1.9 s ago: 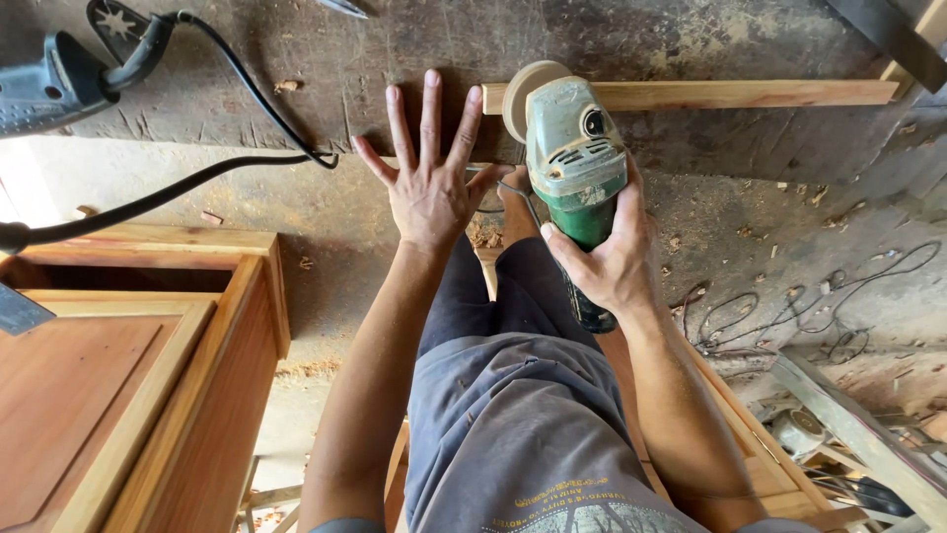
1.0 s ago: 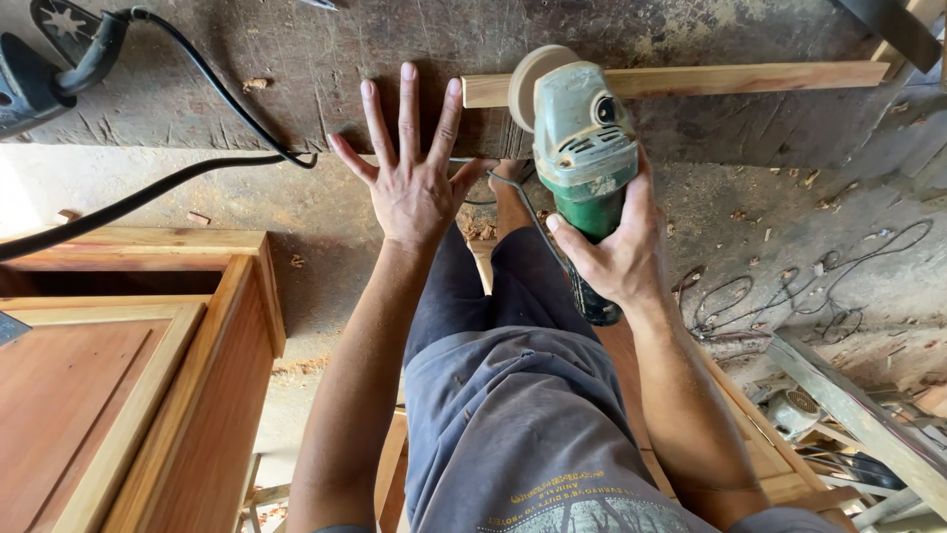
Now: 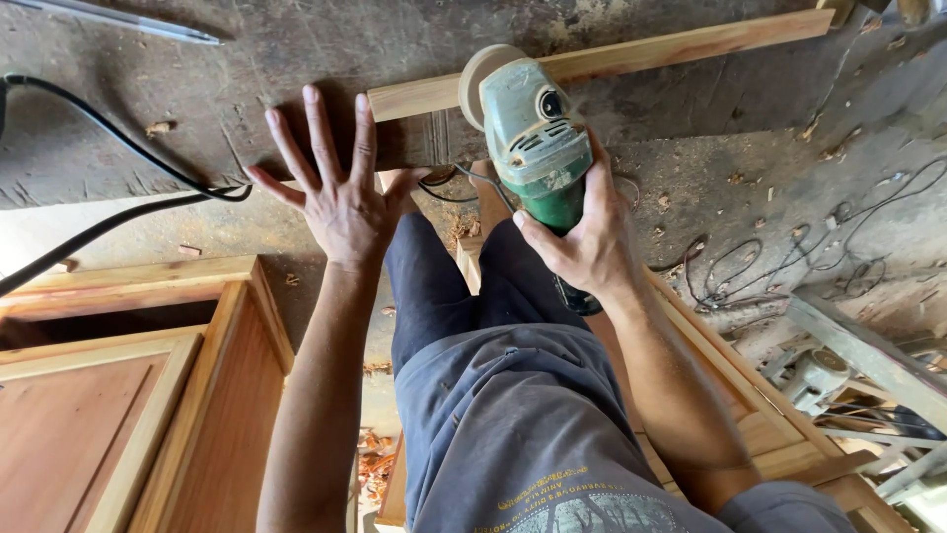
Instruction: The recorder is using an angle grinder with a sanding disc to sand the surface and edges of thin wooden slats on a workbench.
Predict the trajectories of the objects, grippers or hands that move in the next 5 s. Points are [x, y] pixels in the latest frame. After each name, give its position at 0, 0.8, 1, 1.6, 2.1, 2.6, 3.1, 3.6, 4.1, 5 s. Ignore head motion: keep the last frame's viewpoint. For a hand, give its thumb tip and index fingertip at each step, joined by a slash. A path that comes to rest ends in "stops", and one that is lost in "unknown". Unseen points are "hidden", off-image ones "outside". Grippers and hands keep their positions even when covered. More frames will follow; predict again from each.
green and grey angle grinder: [545, 169] [682, 150] [697, 147] [525, 181] [450, 183] [589, 148] [700, 133] [781, 134] [841, 154] [649, 155]
wooden slat with reddish streaks: [601, 62] [601, 62] [601, 62] [601, 62] [601, 62] [601, 62] [601, 62] [601, 62] [614, 80] [490, 82]
left hand: [428, 167]/[363, 99] [419, 166]/[347, 98] [420, 169]/[342, 101] [420, 181]/[360, 103] [422, 171]/[360, 97] [427, 170]/[365, 92] [424, 163]/[345, 91] [416, 168]/[342, 98] [576, 122]/[581, 43] [522, 121]/[472, 34]
right hand: [520, 216]/[581, 122] [641, 192]/[712, 114] [655, 186]/[718, 123] [502, 226]/[556, 130] [439, 229]/[487, 121] [561, 196]/[629, 100] [662, 176]/[746, 89] [735, 171]/[827, 99] [806, 187]/[887, 136] [623, 199]/[698, 110]

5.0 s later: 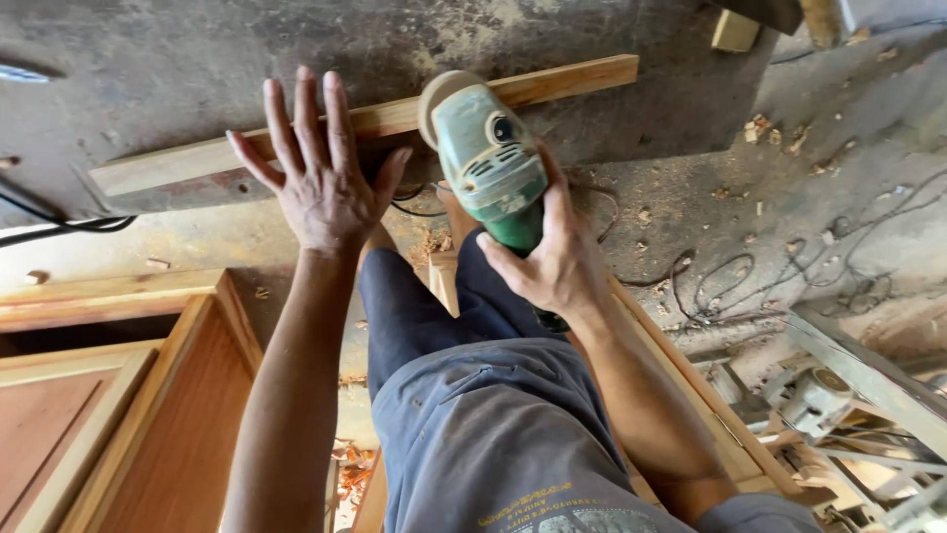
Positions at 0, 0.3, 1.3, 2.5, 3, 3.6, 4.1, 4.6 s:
green and grey angle grinder: [502, 192] [534, 182] [705, 146] [800, 202] [792, 261] [675, 232] [462, 202] [274, 207]
wooden slat with reddish streaks: [370, 120] [362, 125] [429, 113] outside [482, 81] [486, 62] [464, 61] [437, 66]
left hand: [404, 156]/[330, 79] [402, 159]/[330, 80] [407, 152]/[327, 79] [378, 141]/[364, 129] [508, 113]/[477, 115] [427, 97]/[424, 58] [299, 191]/[185, 129] [292, 193]/[208, 122]
right hand: [485, 236]/[541, 147] [510, 229]/[572, 139] [662, 184]/[737, 126] [753, 225]/[820, 177] [753, 280]/[814, 233] [637, 265]/[686, 212] [437, 247]/[481, 167] [267, 257]/[280, 156]

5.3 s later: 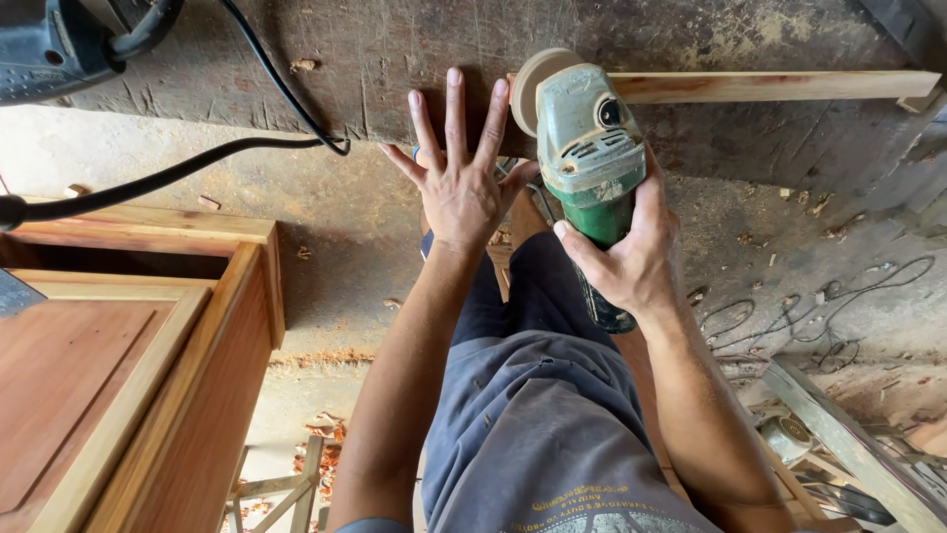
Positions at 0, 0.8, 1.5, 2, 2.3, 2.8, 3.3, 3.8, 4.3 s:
green and grey angle grinder: [593, 178] [602, 176] [656, 180] [770, 183] [837, 190] [931, 204] [822, 198] outside outside
left hand: [542, 170]/[505, 89] [544, 170]/[499, 89] [558, 172]/[496, 87] [554, 171]/[490, 83] [546, 170]/[485, 84] [528, 173]/[485, 96] [523, 168]/[477, 87] [512, 169]/[478, 92] [528, 161]/[479, 79]
right hand: [561, 227]/[632, 133] [569, 227]/[638, 136] [619, 224]/[704, 139] [724, 222]/[819, 158] [789, 224]/[877, 166] [874, 226]/outside [783, 232]/[888, 177] [886, 222]/outside [923, 252]/[941, 233]

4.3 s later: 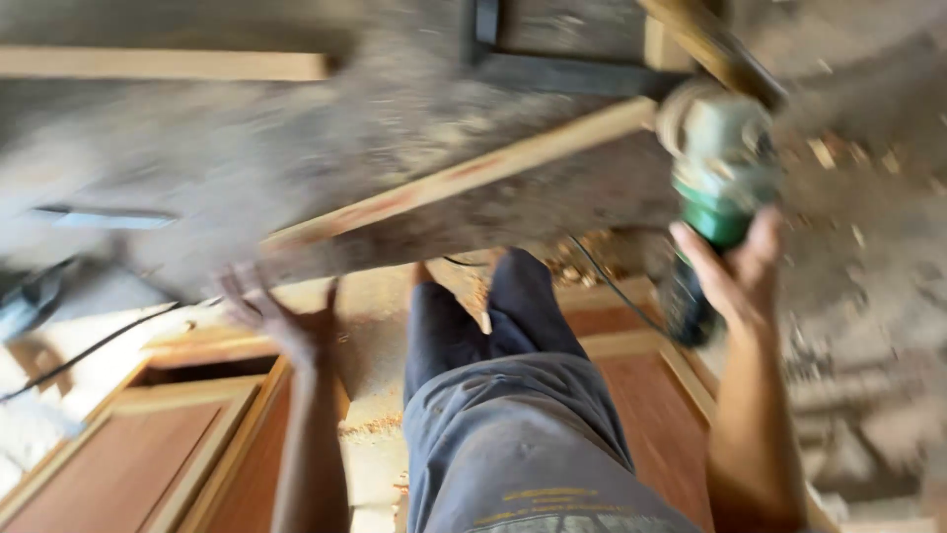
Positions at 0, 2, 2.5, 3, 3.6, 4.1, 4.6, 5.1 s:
green and grey angle grinder: [718, 200] [530, 287] [503, 282] [480, 278] [352, 293] [292, 295] [274, 294] [252, 299]
pale tan wooden slat: hidden [421, 157] [395, 157] [443, 155] stops
left hand: [338, 280]/[244, 262] [292, 235]/[205, 203] [339, 269]/[255, 231] [333, 276]/[230, 266] [313, 274]/[256, 238] [305, 273]/[246, 239] [299, 272]/[237, 241] [299, 273]/[236, 241]
right hand: [680, 230]/[712, 198] [490, 302]/[495, 277] unknown

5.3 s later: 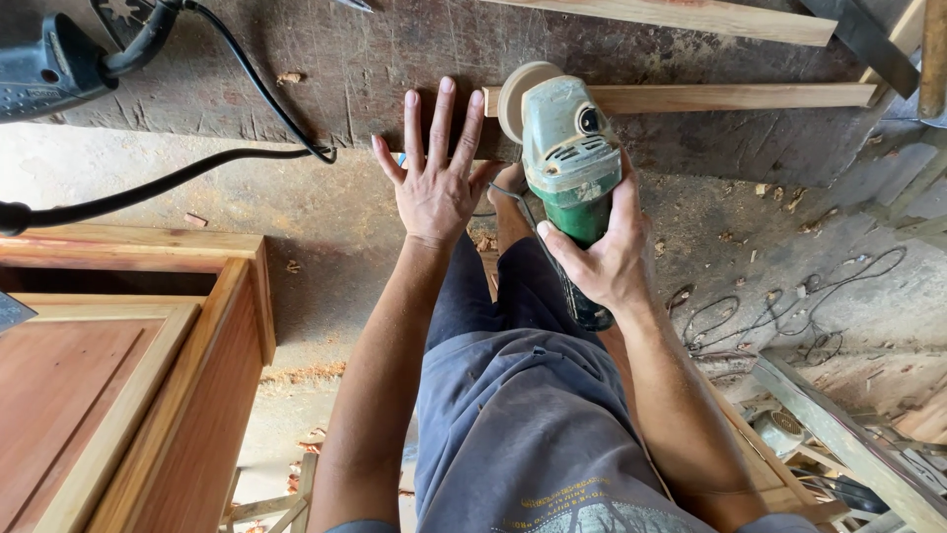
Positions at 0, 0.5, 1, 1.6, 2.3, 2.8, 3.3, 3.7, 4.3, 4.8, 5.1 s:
green and grey angle grinder: [573, 182] [576, 182] [581, 187] [696, 190] [834, 207] [924, 235] outside [945, 328] [885, 279] [718, 218] [653, 207]
pale tan wooden slat: [678, 98] [678, 98] [678, 98] [678, 98] [678, 98] [683, 124] outside [675, 111] [750, 104] [752, 104] [733, 102]
left hand: [502, 166]/[481, 98] [500, 162]/[478, 97] [506, 163]/[478, 97] [515, 165]/[475, 95] [514, 173]/[470, 102] [633, 201]/[616, 131] [798, 111]/[769, 111] [716, 122]/[690, 161] [652, 129]/[655, 75] [563, 179]/[524, 101] [553, 176]/[530, 109]
right hand: [545, 224]/[609, 139] [548, 227]/[616, 141] [557, 230]/[629, 146] [655, 227]/[742, 155] [786, 233]/[884, 185] [878, 257]/[946, 229] [939, 334]/outside [906, 341]/outside [846, 305]/[909, 250] [681, 256]/[765, 181] [619, 250]/[698, 166]

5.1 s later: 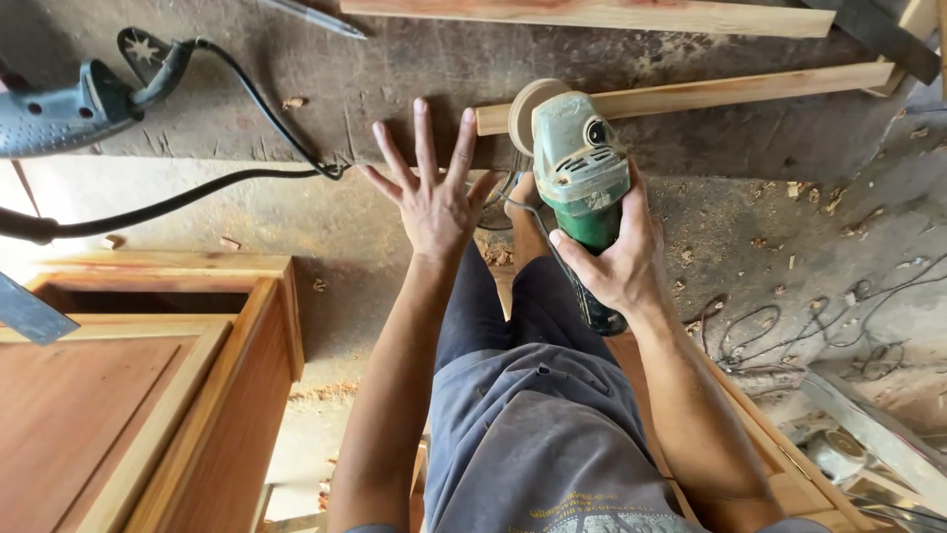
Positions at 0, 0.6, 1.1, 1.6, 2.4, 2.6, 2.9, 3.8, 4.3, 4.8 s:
green and grey angle grinder: [583, 194] [549, 188] [556, 187] [538, 189] [573, 186] [608, 183] [655, 179] [623, 184] [541, 188] [571, 184]
right hand: [557, 237]/[620, 152] [527, 233]/[583, 146] [531, 233]/[587, 145] [517, 234]/[571, 142] [549, 228]/[612, 143] [578, 224]/[644, 142] [621, 219]/[698, 148] [592, 225]/[657, 152] [517, 232]/[576, 139] [544, 228]/[606, 143]

